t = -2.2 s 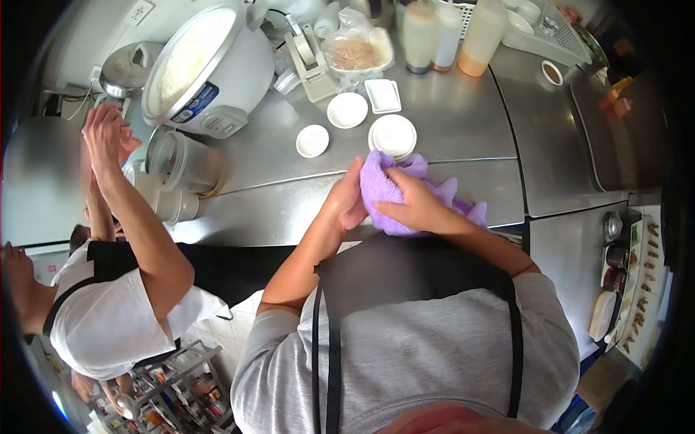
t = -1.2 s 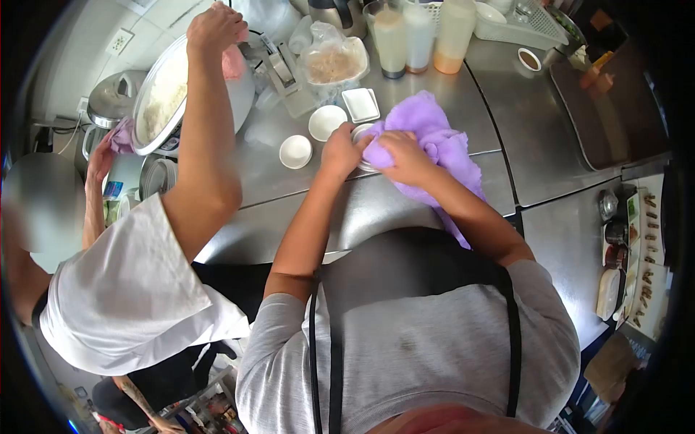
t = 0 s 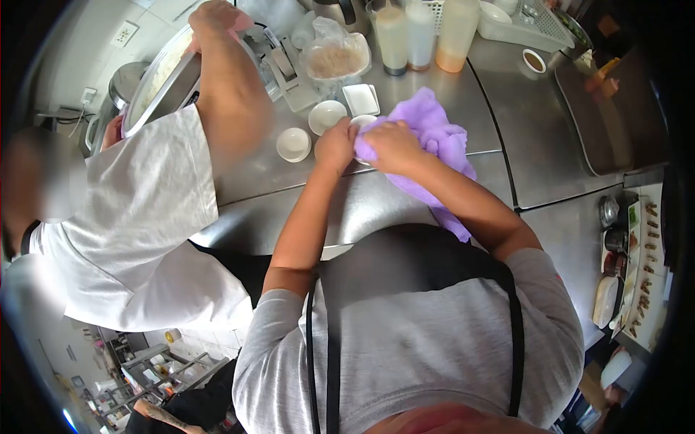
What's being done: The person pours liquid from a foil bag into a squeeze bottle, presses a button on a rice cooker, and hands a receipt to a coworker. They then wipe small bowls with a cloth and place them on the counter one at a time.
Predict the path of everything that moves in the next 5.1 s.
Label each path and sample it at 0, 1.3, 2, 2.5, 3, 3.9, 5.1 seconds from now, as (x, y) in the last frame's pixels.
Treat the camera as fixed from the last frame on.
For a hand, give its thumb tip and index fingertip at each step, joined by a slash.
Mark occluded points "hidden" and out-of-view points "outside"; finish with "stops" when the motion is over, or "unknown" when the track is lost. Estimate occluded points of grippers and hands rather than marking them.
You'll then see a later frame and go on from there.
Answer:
purple cloth: (426, 146) (439, 160) (416, 171) (456, 161) (437, 156) (433, 152) (426, 181)
shallow round white dish: (366, 138) (315, 106) (390, 126) (324, 117) stops
small white bowl: hidden (367, 138) (367, 138) (367, 138) (362, 145) (359, 137) (383, 132)
left hand: (356, 127)/(349, 126) (303, 101)/(306, 106) (381, 109)/(374, 114) (312, 110)/(302, 111) (351, 147)/(347, 142) (352, 141)/(346, 136) (383, 144)/(373, 129)
right hand: (374, 158)/(370, 145) (418, 103)/(427, 92) (409, 109)/(393, 121) (457, 113)/(446, 119) (366, 145)/(364, 126) (377, 161)/(373, 155) (393, 136)/(397, 126)

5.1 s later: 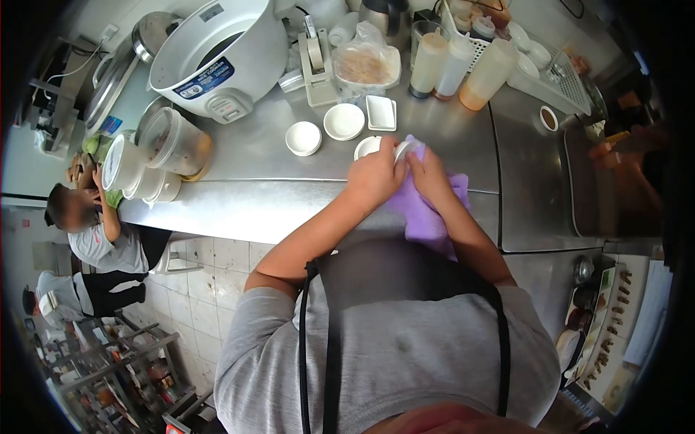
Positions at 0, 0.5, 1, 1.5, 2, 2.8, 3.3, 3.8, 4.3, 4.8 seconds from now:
purple cloth: (426, 206) (437, 202) (438, 174) (445, 188) (432, 189) (426, 186) (438, 189) (427, 178) (435, 195) (418, 171)
small white bowl: (401, 151) (321, 128) (302, 135) (302, 135) (302, 135) hidden hidden hidden hidden hidden
small white bowl: (369, 151) (369, 151) (369, 151) (376, 159) (393, 145) (293, 128) stops
shallow round white dish: hidden hidden hidden hidden (360, 153) (360, 153) (357, 160) (361, 157) (349, 121) (338, 119)
left hand: (399, 162)/(393, 146) (314, 132)/(303, 123) (288, 131)/(269, 127) (368, 160)/(356, 152) (385, 152)/(378, 139) (282, 125)/(272, 122) (344, 156)/(336, 149) (352, 155)/(345, 152) (330, 117)/(323, 112) (324, 113)/(313, 112)
right hand: (406, 156)/(412, 148) (416, 163)/(424, 154) (372, 175)/(369, 160) (456, 132)/(454, 130) (390, 153)/(399, 139) (424, 130)/(427, 122) (387, 155)/(388, 154) (360, 176)/(357, 169) (400, 154)/(399, 146) (349, 184)/(343, 169)

